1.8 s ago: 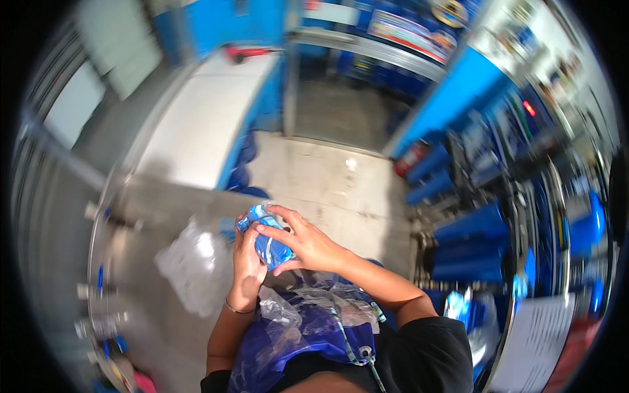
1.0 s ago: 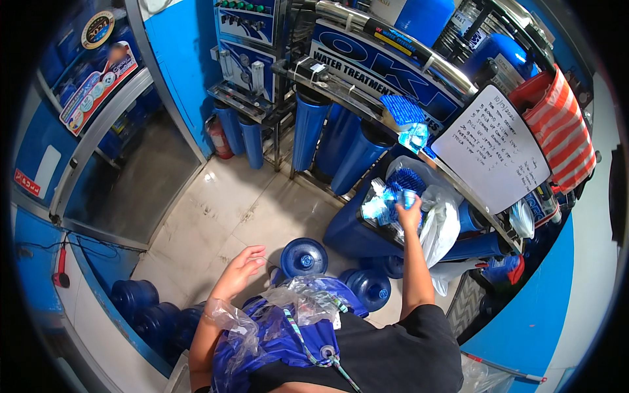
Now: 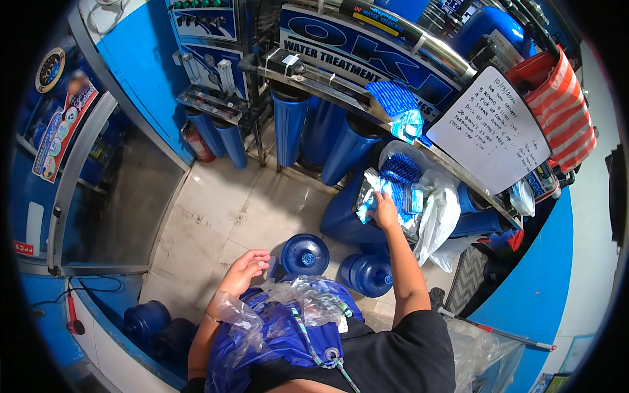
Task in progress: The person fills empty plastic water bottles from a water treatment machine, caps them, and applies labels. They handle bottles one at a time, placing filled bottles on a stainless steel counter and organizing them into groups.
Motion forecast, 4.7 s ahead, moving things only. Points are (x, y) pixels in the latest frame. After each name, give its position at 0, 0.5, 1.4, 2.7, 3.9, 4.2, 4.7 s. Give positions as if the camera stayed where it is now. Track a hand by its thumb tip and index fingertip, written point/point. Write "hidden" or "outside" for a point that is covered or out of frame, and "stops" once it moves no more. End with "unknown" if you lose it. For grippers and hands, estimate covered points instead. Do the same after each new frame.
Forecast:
small bunch of blue labels: (369, 204) (264, 216) (136, 206) (156, 165) (145, 175) (121, 243) outside
left hand: (262, 263)/(267, 254) (250, 247)/(243, 225) (134, 216)/(136, 217) (152, 175)/(154, 174) (146, 185)/(150, 187) (131, 252)/(132, 252) outside
right hand: (370, 212)/(374, 193) (268, 216)/(266, 195) (190, 25)/(191, 25) (180, 99)/(174, 99) (203, 33)/(199, 25) (127, 216)/(117, 219) (220, 391)/outside

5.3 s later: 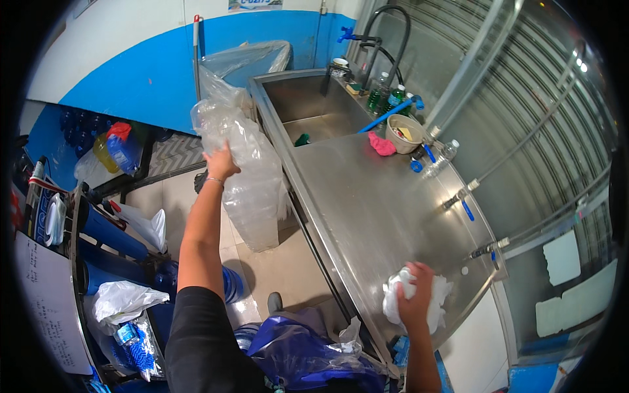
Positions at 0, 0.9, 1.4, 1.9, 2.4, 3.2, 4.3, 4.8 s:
large clear bag of empty bottles: (246, 172) (260, 225) (250, 227) (261, 231) stops
white bottle cap: (465, 270) (465, 270) (465, 270) (465, 270) (465, 270) hidden (445, 281) (448, 295)
left hand: (235, 167)/(229, 146) (227, 272)/(224, 275) (287, 227)/(281, 217) (285, 240)/(284, 220) (260, 227)/(245, 209) (254, 231)/(240, 204) (437, 266)/(434, 240) (410, 278)/(404, 256)
right hand: (399, 287)/(409, 267) (340, 234)/(335, 224) (291, 262)/(288, 246) (490, 260)/(494, 246) (491, 256)/(488, 248) (453, 273)/(456, 266) (444, 277)/(442, 269) (435, 301)/(442, 286)

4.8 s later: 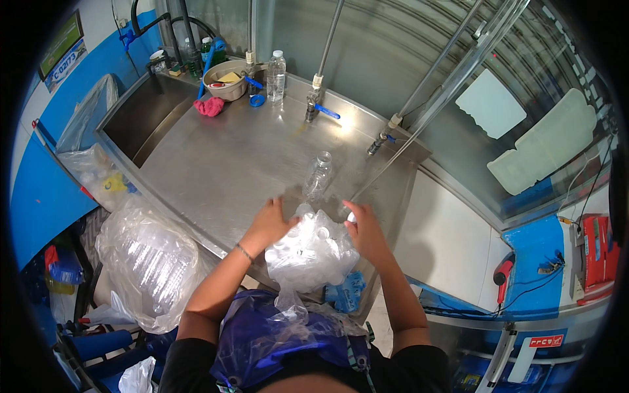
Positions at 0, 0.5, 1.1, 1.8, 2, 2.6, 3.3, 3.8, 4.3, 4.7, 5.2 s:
plastic bag of white caps: (311, 251) (311, 251) (301, 253) (310, 253) (313, 255) (312, 254) (312, 254) (311, 255) (296, 257) (298, 261) (306, 254)
clear plastic bottle: (319, 176) (356, 186) (366, 185) (380, 244) (365, 205) (347, 199) stops
left hand: (299, 221)/(282, 200) (345, 206)/(343, 178) (326, 275)/(334, 258) (300, 250)/(308, 242) (307, 250)/(316, 242) (293, 253)/(303, 244) (279, 258)/(287, 248) (281, 260)/(288, 251) (220, 251)/(227, 242) (166, 277)/(160, 265) (188, 301)/(179, 278)
right hand: (344, 228)/(343, 208) (347, 196)/(372, 168) (364, 189)/(381, 166) (385, 210)/(379, 203) (370, 211)/(385, 179) (392, 173)/(399, 153) (387, 144)/(383, 133) (386, 143)/(383, 130) (431, 149)/(441, 138) (253, 248)/(244, 242) (329, 117)/(335, 110)

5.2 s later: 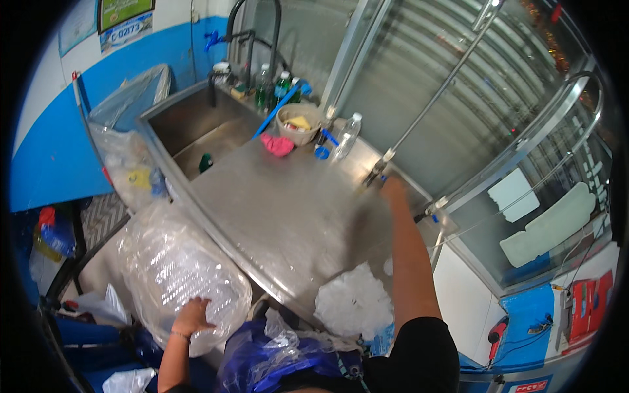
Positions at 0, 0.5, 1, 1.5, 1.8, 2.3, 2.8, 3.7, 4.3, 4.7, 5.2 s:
clear plastic bottle: hidden (210, 259) (332, 218) (339, 213) (340, 206) (341, 205) (342, 206) (354, 202) (386, 214) (343, 210) (342, 208)
left hand: (214, 327)/(208, 303) (212, 284)/(200, 244) (328, 202)/(315, 193) (325, 206)/(334, 212) (324, 202)/(335, 212) (327, 202)/(340, 211) (328, 202)/(339, 211) (182, 247)/(186, 237) (209, 308)/(201, 285) (195, 301)/(186, 275) (228, 265)/(216, 228)
right hand: (383, 185)/(389, 179) (383, 178)/(383, 178) (382, 177)/(382, 178) (382, 178)/(381, 178) (382, 179)/(382, 178) (382, 177)/(381, 176) (381, 172)/(386, 167) (364, 182)/(359, 183) (374, 199)/(352, 202) (340, 208)/(358, 189) (353, 215)/(372, 193)

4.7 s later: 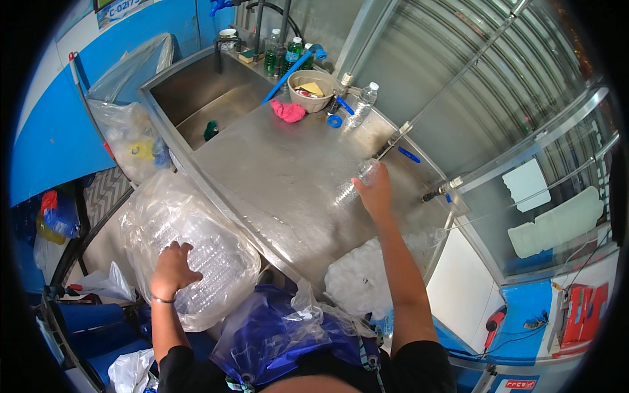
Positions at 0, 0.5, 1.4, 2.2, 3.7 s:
clear plastic bottle: hidden (232, 217) (326, 151) stops
left hand: (199, 278)/(190, 251) (234, 240)/(221, 200) (326, 205)/(322, 181) (341, 200)/(337, 178) (199, 269)/(189, 252)
right hand: (353, 181)/(372, 162) (365, 189)/(387, 166) (397, 149)/(390, 142) (397, 148)/(391, 143) (232, 282)/(213, 268)

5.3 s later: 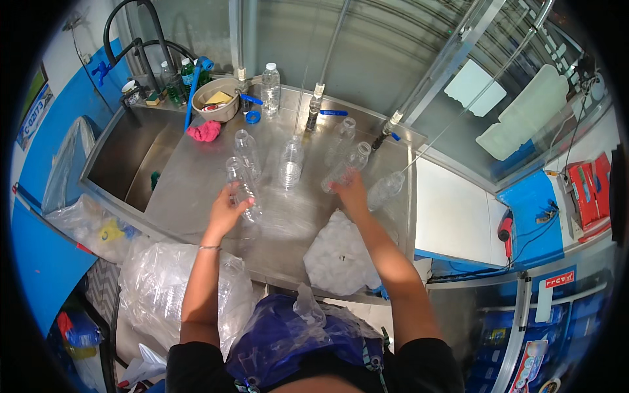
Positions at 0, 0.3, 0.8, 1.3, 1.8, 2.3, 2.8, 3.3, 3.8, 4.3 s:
white bottle cap: hidden hidden hidden hidden hidden (397, 216) (368, 188) (381, 203) (377, 201) (373, 198)
clear plastic bottle: (386, 190) (386, 190) (386, 190) (386, 190) (385, 183) (380, 183) (366, 205) (365, 208) (368, 208) (371, 207)
clear plastic bottle: (243, 190) (249, 163) (262, 145) stops
clear plastic bottle: (347, 167) (336, 154) (334, 153) (334, 153) (334, 153) (334, 153) (334, 153) (336, 146) (376, 179) (389, 179)
left hand: (250, 202)/(240, 186) (260, 180)/(242, 161) (261, 178)/(254, 168) (347, 253)/(348, 228) (380, 203)/(372, 174) (374, 204)/(367, 178) (361, 222)/(363, 193) (342, 166)/(328, 135) (374, 190)/(382, 163) (356, 224)/(365, 191)
right hand: (327, 187)/(345, 168) (321, 172)/(343, 157) (362, 223)/(361, 216) (349, 258)/(353, 246) (349, 257)/(351, 245) (394, 216)/(394, 217) (368, 187)/(362, 182) (381, 202)/(376, 192) (370, 205)/(373, 187) (385, 186)/(405, 164)

